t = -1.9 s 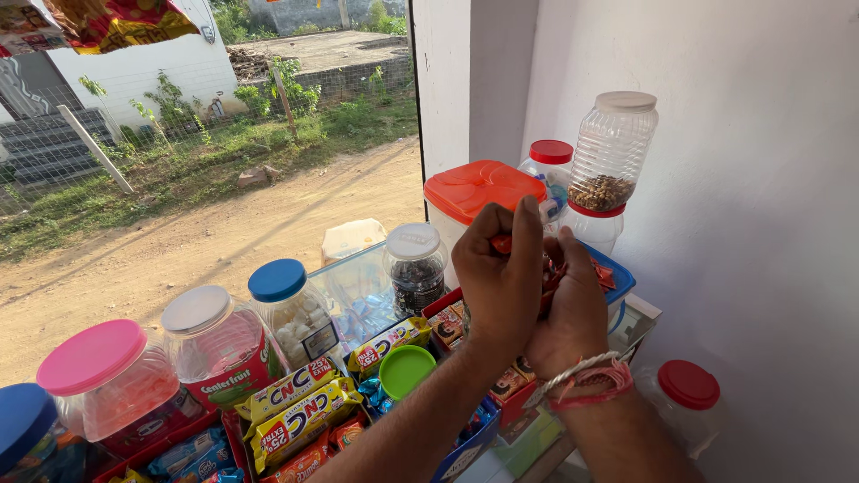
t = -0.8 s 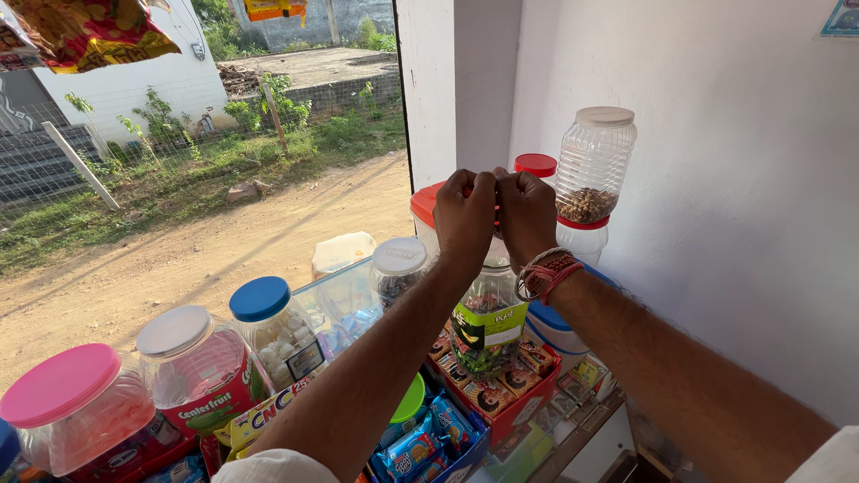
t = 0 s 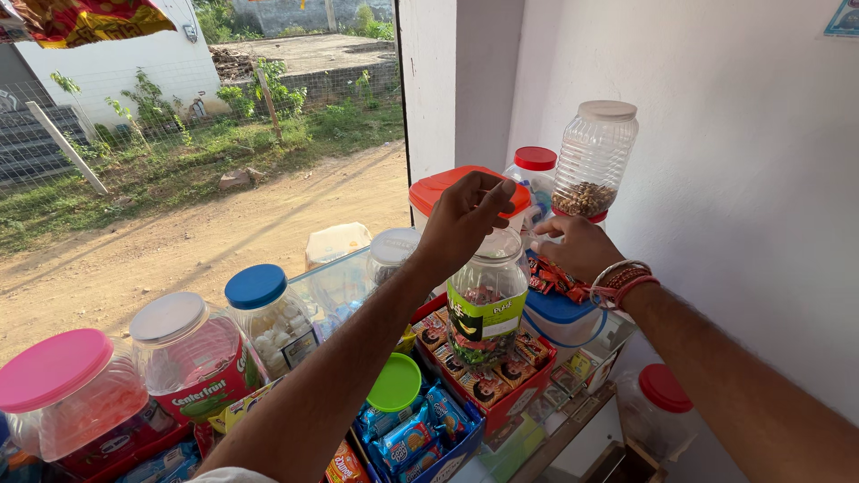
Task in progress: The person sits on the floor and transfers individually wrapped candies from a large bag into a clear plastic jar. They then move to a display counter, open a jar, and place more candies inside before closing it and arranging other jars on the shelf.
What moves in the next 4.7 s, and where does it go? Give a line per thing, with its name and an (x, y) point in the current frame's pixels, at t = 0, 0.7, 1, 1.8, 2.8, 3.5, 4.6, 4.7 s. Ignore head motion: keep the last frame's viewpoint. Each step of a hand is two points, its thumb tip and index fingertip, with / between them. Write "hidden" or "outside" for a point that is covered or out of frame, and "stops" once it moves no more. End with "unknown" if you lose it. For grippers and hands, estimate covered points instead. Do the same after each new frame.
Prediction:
small bunch of red wrapped candies: (569, 287) (567, 278) (571, 271) (490, 235) hidden hidden hidden hidden
small bunch of red wrapped candies: (548, 275) (548, 275) (548, 275) (548, 275) (557, 279) (572, 225) hidden hidden
clear Pulse candy jar with green label: (485, 303) (486, 304) (486, 303) (491, 315) (500, 312) (497, 310) stops
left hand: (504, 187)/(503, 196) (513, 275)/(475, 222) (514, 279)/(477, 223) (519, 285)/(483, 229) stops
right hand: (533, 245)/(542, 230) (567, 296)/(563, 272) (570, 287)/(571, 271) (487, 236)/(482, 224) (561, 297)/(550, 273) (581, 225)/(580, 218) (537, 249)/(534, 233) (543, 288)/(543, 252)

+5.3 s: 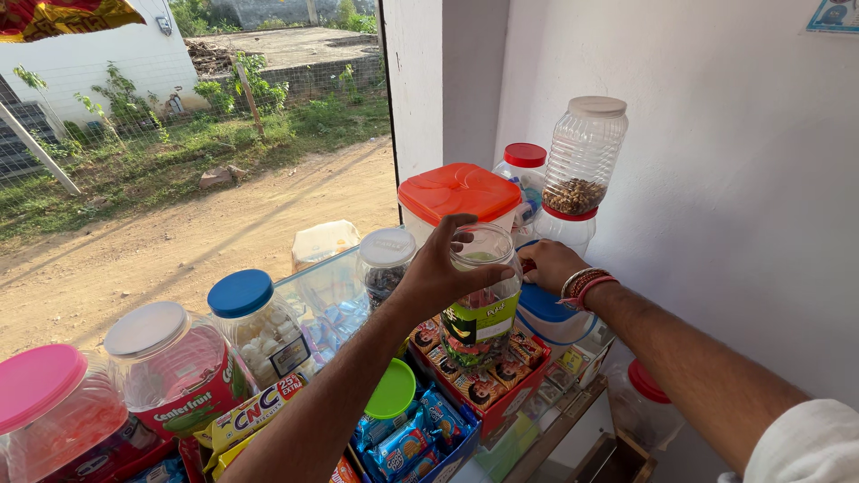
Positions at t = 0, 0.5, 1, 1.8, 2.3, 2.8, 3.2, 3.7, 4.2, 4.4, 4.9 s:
small bunch of red wrapped candies: (526, 268) (527, 256) (528, 241) hidden hidden hidden hidden hidden hidden hidden hidden
clear Pulse candy jar with green label: (479, 302) (478, 301) (475, 300) (475, 304) (470, 308) (470, 308) (470, 308) (473, 296) (467, 280) (457, 268) (448, 311)
green jar lid: (389, 389) (389, 389) (389, 389) (389, 389) (388, 393) (415, 320) (474, 238) (473, 230) (490, 208) (496, 183) (498, 240)
left hand: (506, 278)/(470, 220) (505, 277)/(469, 218) (505, 275)/(468, 218) (505, 280)/(473, 221) (412, 417)/(386, 348) (414, 300)/(400, 268) (450, 209)/(438, 188) (453, 290)/(437, 238) (423, 293)/(432, 305) (388, 281)/(451, 290) (404, 285)/(456, 320)
right hand: (523, 280)/(521, 271) (522, 282)/(521, 271) (521, 257)/(529, 249) (473, 241)/(471, 223) (462, 260)/(462, 240) (455, 284)/(454, 213) (455, 282)/(444, 193) (451, 253)/(462, 209) (466, 226)/(469, 183) (472, 205)/(470, 163) (494, 282)/(464, 234)

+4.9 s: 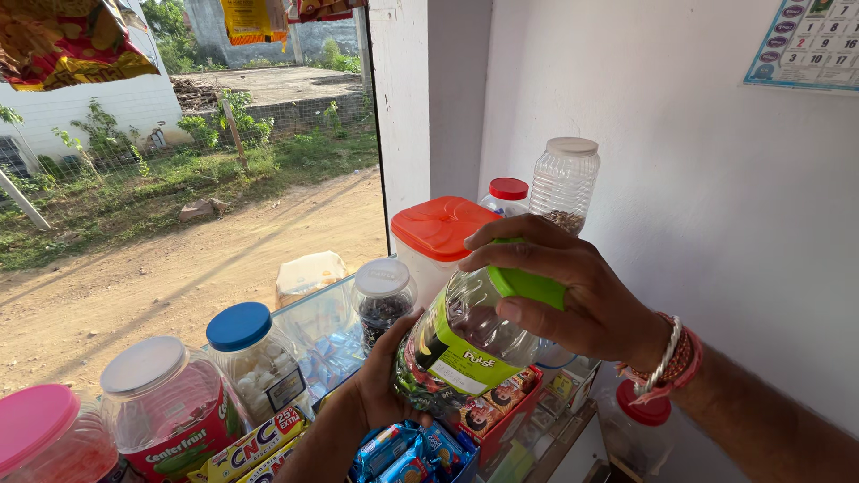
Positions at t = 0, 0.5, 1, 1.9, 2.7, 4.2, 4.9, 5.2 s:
clear Pulse candy jar with green label: (467, 338) (468, 305) (467, 285) (462, 336) (456, 269) (430, 248) (463, 255) (410, 251)
green jar lid: (529, 278) (542, 245) (546, 260) (560, 312) (541, 215) (520, 190) (481, 165) (417, 170)
left hand: (414, 312)/(464, 345) (387, 305)/(429, 306) (397, 321)/(371, 284) (389, 288)/(436, 308) (367, 250)/(411, 276) (334, 265)/(325, 236) (456, 335)/(408, 269) (433, 316)/(366, 269)
right hand: (509, 311)/(479, 265) (522, 257)/(489, 225) (544, 205)/(512, 189) (503, 337)/(454, 269) (506, 223)/(474, 176) (524, 163)/(493, 150) (446, 182)/(469, 150) (380, 193)/(410, 162)

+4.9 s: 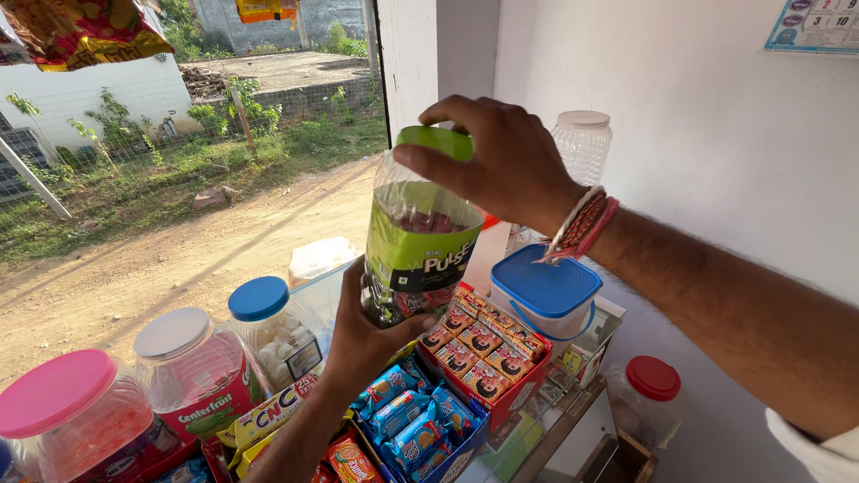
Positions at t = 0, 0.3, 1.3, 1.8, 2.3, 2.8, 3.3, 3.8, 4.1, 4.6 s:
clear Pulse candy jar with green label: (420, 235) (368, 234) (290, 300) (301, 300) (314, 297) (318, 298) (325, 298) stops
green jar lid: (436, 142) (370, 150) (274, 256) (287, 262) (300, 261) (304, 261) (314, 259) stops
blue-lidded jar of white candies: (277, 333) (277, 333) (251, 330) (255, 322) (265, 321) (273, 322) (280, 320) stops
left hand: (426, 318)/(378, 255) (405, 300)/(334, 256) (265, 308)/(237, 271) (282, 282)/(246, 262) (286, 298)/(272, 259) (296, 297)/(263, 269) (339, 303)/(297, 236) (310, 299)/(288, 254) (299, 300)/(278, 259) (298, 304)/(282, 257)
right hand: (405, 162)/(430, 129) (339, 176)/(372, 144) (274, 275)/(308, 238) (291, 291)/(322, 254) (303, 293)/(337, 254) (304, 290)/(334, 256) (328, 292)/(326, 253) (328, 286)/(329, 249) stops

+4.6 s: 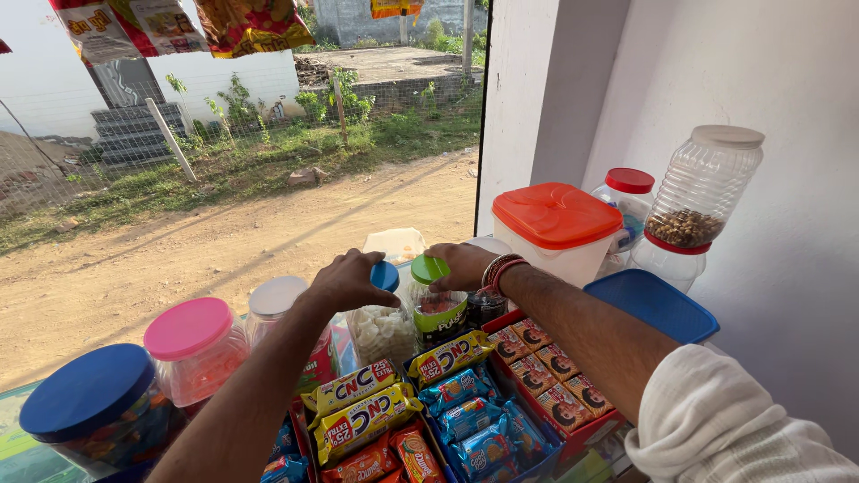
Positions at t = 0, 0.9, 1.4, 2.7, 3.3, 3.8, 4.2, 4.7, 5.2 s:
blue-lidded jar of white candies: (380, 322) (368, 319) (371, 316) (398, 304) stops
Center fruit jar with white lid: (289, 333) (295, 340) (285, 336) (321, 347) stops
pink-lidded jar: (203, 356) (203, 356) (203, 356) (203, 356) (228, 363) (247, 352) (256, 357) stops
wide jar with dark blue lid: (105, 411) (105, 411) (105, 411) (105, 411) (133, 403) (169, 385) (204, 363) (168, 407) (168, 407)
left hand: (396, 310)/(379, 256) (319, 317)/(280, 275) (320, 290)/(265, 268) (174, 370)/(170, 306) (165, 413)/(170, 334) (202, 390)/(199, 325) (232, 372)/(219, 310) outside/(226, 425) outside
right hand: (432, 293)/(430, 253) (352, 309)/(337, 265) (352, 307)/(341, 262) (245, 341)/(247, 279) (213, 367)/(217, 305) (230, 353)/(253, 296) (251, 327)/(266, 265) outside outside

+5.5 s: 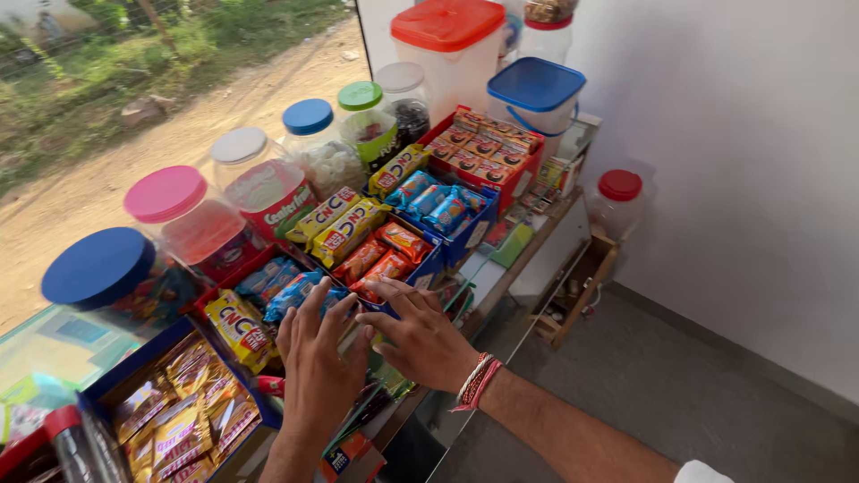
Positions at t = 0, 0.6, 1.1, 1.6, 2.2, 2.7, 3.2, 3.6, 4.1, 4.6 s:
small jar with teal lid: hidden (616, 466) (616, 466) (616, 466) (605, 452) (637, 428) (719, 367) (780, 350) (661, 355) (402, 364)
Juzt Jelly jar with white lid: hidden hidden outside outside (680, 462) (730, 442) outside outside outside (551, 269)
left hand: (367, 336)/(349, 298) outside outside outside/(679, 457) (611, 458)/(633, 441) (654, 448)/(663, 409) (750, 396)/(763, 342) (830, 393)/(850, 318) (734, 406)/(715, 325) (458, 399)/(389, 347)
right hand: (382, 347)/(362, 317) outside outside outside/(714, 472) (677, 478)/(688, 447) (725, 453)/(755, 425) outside outside outside (554, 213)/(578, 131)

